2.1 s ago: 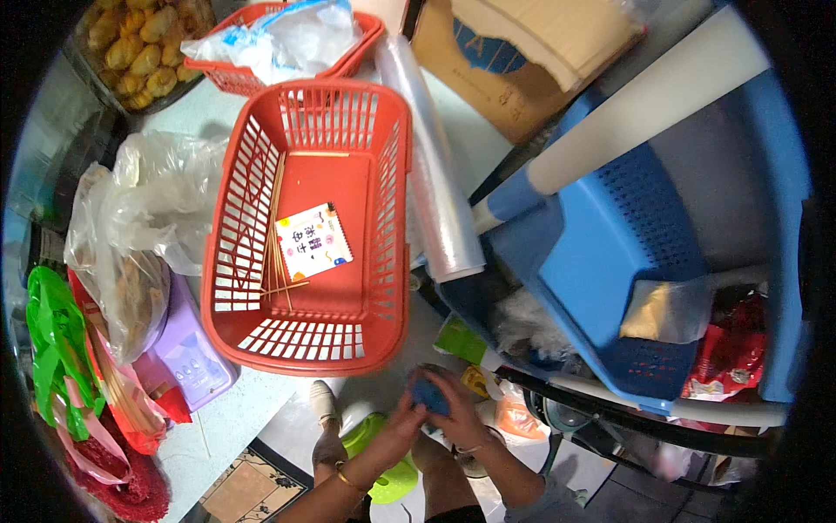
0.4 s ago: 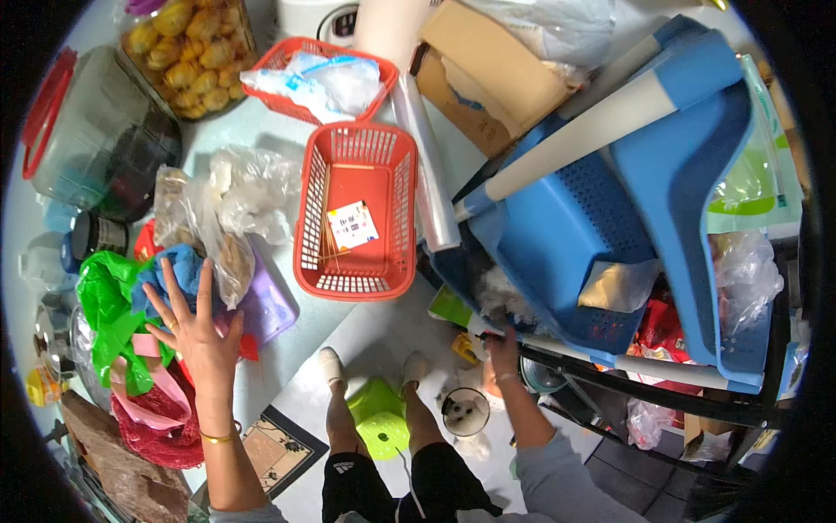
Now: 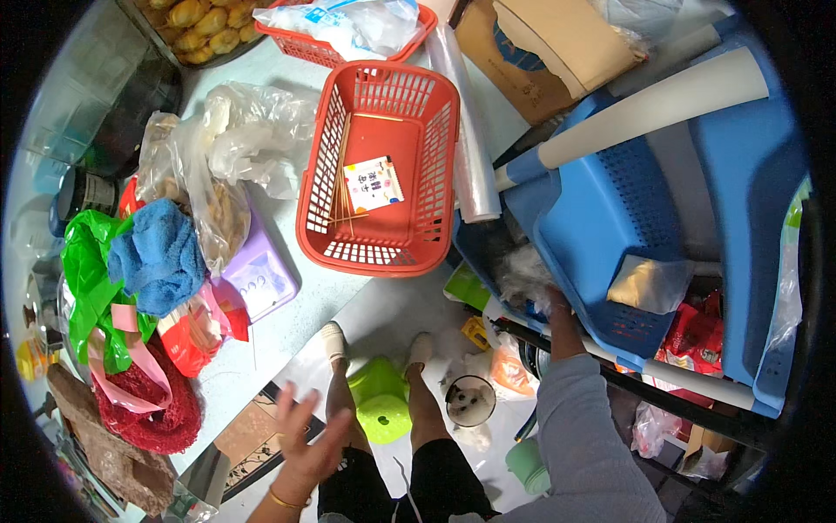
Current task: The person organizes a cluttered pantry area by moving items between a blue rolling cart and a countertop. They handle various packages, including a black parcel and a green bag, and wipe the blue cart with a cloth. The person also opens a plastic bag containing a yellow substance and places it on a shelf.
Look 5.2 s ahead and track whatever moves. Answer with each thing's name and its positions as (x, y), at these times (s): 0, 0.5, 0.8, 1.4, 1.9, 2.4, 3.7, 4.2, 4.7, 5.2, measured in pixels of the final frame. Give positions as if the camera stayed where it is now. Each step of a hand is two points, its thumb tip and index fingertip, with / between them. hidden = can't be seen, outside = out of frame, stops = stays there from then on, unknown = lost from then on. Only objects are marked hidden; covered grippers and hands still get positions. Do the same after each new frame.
crumpled clear and blue plastic bags: (525, 278) (525, 287) (525, 302) (454, 345) (434, 331) (400, 329) (399, 384) (399, 406) (403, 405) (419, 400)
white perforated round sheet: hidden hidden hidden hidden hidden hidden (525, 252) (525, 252) (518, 253) (420, 361)
left hand: (332, 421)/(343, 413) (372, 428)/(387, 414) (398, 413)/(403, 392) (413, 346)/(403, 336) (427, 353)/(420, 344) (396, 359)/(384, 341) (403, 413)/(410, 405) (384, 438)/(392, 426) (392, 438)/(409, 417) (413, 415)/(432, 396)
right hand: (550, 290)/(558, 282) (542, 292)/(552, 282) (547, 303)/(548, 296) (517, 324)/(506, 332) (462, 350)/(460, 343) (502, 221)/(495, 226) (435, 405)/(427, 362) (547, 261)/(571, 255) (541, 265)/(549, 261) (445, 391)/(440, 379)

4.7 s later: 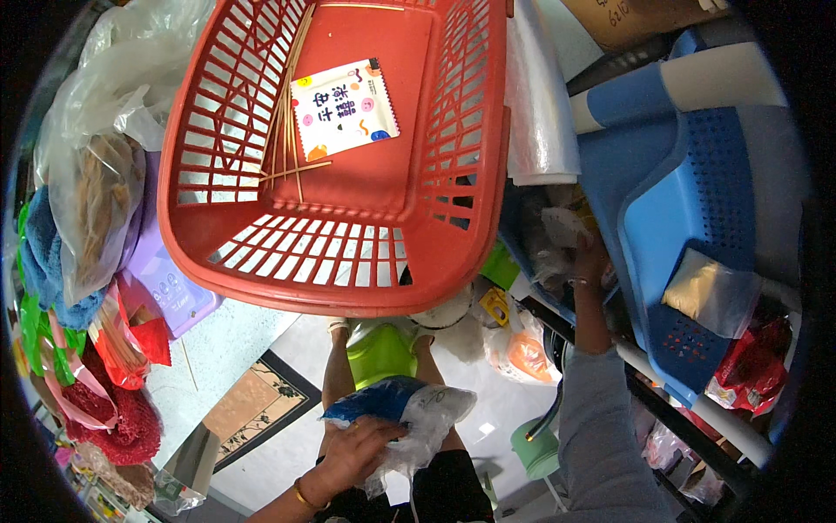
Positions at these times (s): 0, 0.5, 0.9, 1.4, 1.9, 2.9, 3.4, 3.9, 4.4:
crumpled clear and blue plastic bags: (398, 418) (417, 421) (415, 409) (408, 410) (397, 414) hidden hidden hidden hidden
white perforated round sheet: (564, 228) (422, 380) (412, 382) (408, 388) (384, 412) hidden hidden hidden hidden
large clear bag of dried herbs: (549, 261) (549, 261) (553, 251) (556, 255) (520, 311) (162, 485) hidden hidden hidden
left hand: (383, 453)/(405, 434) (410, 433)/(436, 415) (396, 440)/(416, 415) (389, 444)/(406, 423) (374, 456)/(393, 435) unknown
right hand: (582, 240)/(592, 237) (454, 405)/(449, 391) (544, 282)/(566, 262) (552, 275)/(563, 260) (560, 341)/(570, 310) outside/(242, 518) unknown

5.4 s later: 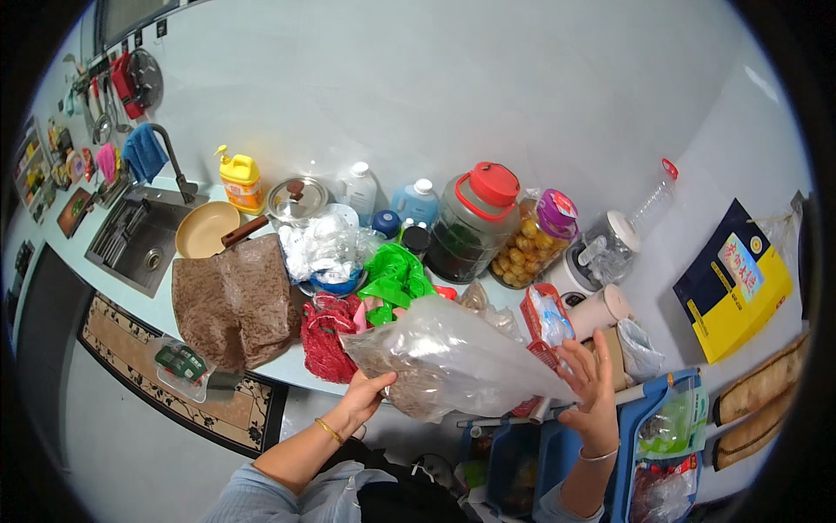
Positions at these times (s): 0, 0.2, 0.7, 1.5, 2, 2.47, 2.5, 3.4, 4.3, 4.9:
large clear bag of dried herbs: (444, 361) (432, 372) (453, 412) (469, 443) (472, 445) (461, 458) (459, 459) (409, 397) (410, 429) (428, 420)
left hand: (398, 375)/(394, 353) (394, 384)/(390, 359) (370, 380)/(387, 378) (344, 473)/(322, 464) outside/(332, 522) outside outside (412, 420)/(418, 384) (402, 402)/(409, 379) (378, 408)/(391, 405)
right hand: (546, 419)/(589, 335) (514, 398)/(546, 329) (520, 386)/(503, 378) (575, 412)/(561, 409) (565, 410)/(554, 411) (558, 406)/(548, 411) (557, 405)/(548, 410) (444, 344)/(432, 346) (416, 386)/(399, 384) (441, 416)/(438, 397)

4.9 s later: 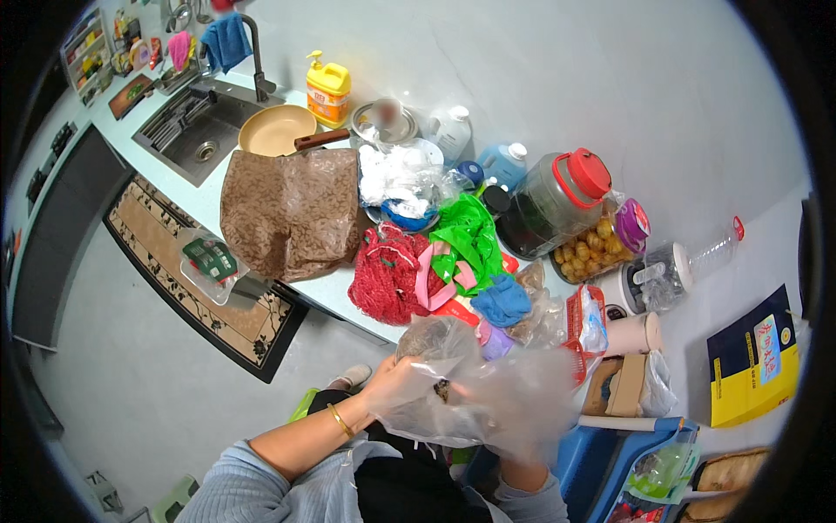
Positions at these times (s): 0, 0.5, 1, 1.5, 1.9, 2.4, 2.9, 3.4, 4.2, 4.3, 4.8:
large clear bag of dried herbs: (468, 386) (457, 401) (437, 405) (299, 361) (208, 250) (143, 279) (106, 224) (125, 180) (128, 136) (134, 128) (148, 121)
left hand: (418, 360)/(430, 359) (404, 349)/(418, 342) (353, 391)/(362, 367) (270, 344)/(290, 335) (167, 291)/(182, 284) (125, 297)/(139, 290) (100, 246)/(107, 242) (101, 200)/(114, 198) (117, 148)/(122, 145) (118, 142)/(123, 139) (133, 116)/(135, 122)
right hand: (487, 387)/(489, 366) (481, 408)/(486, 382) (468, 395)/(462, 377) (316, 325)/(306, 314) (222, 231)/(225, 226) (154, 264)/(159, 241) (128, 244)/(135, 219) (126, 209)/(130, 197) (131, 164)/(141, 156) (132, 160)/(145, 152) (138, 159)/(147, 155)

